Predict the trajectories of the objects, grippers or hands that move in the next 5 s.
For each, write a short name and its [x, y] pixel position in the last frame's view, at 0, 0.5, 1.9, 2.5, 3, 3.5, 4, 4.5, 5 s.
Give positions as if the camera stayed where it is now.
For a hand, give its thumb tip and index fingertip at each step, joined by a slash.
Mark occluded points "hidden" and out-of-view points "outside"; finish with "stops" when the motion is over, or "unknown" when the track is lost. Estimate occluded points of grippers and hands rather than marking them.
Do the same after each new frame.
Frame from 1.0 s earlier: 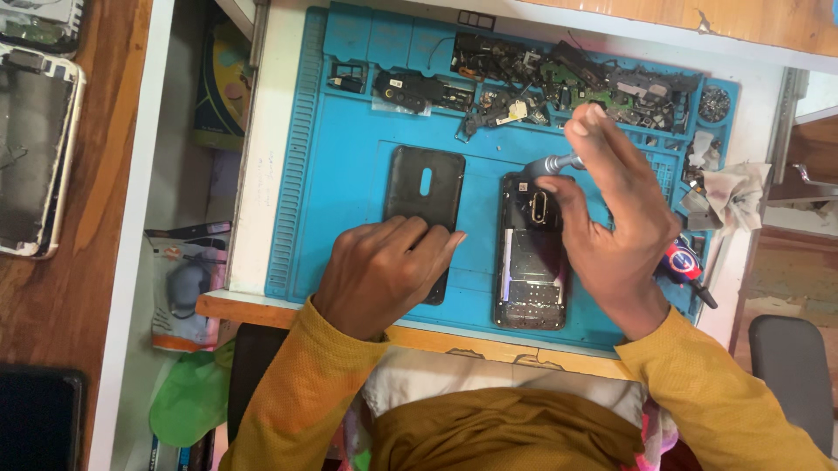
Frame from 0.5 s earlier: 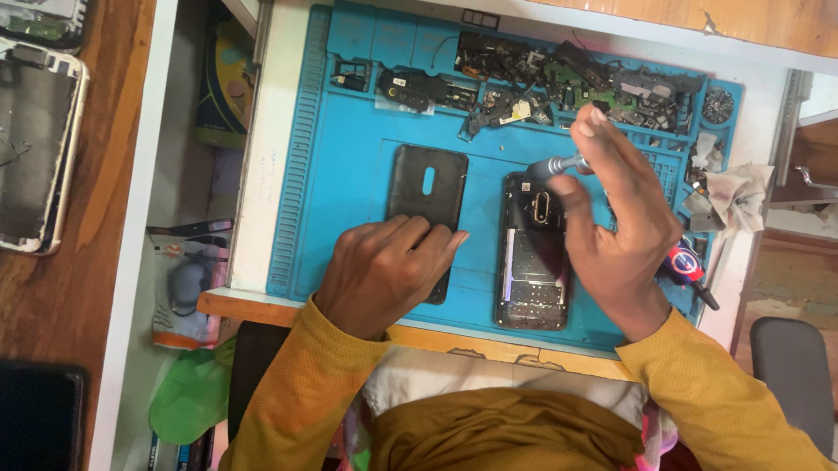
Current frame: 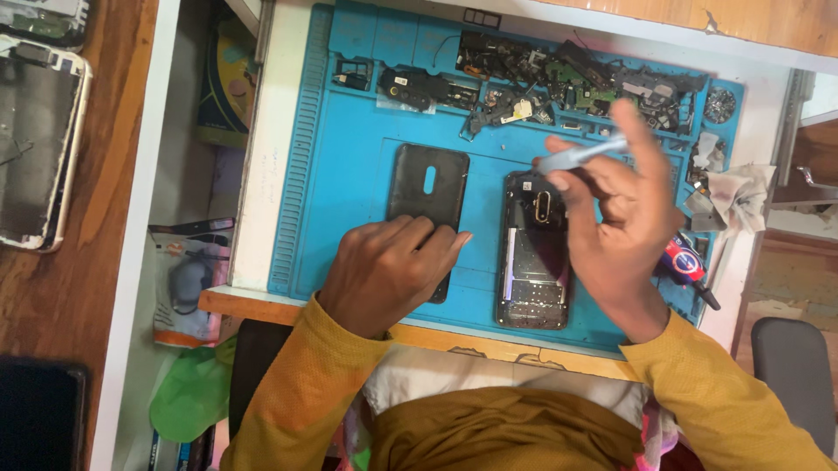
silver precision screwdriver: [576, 156] [576, 145] [611, 129] [600, 131] stops
left hand: [462, 240]/[430, 257] [468, 238]/[439, 250] [509, 173]/[500, 171] [506, 176]/[499, 177] [501, 179]/[496, 176] [500, 181]/[494, 175] [504, 185]/[498, 178] [510, 182]/[506, 173] [511, 176]/[506, 172]
right hand: [555, 171]/[623, 101] [554, 167]/[618, 102] [591, 148]/[668, 91] [579, 151]/[649, 92] [577, 153]/[647, 92] stops

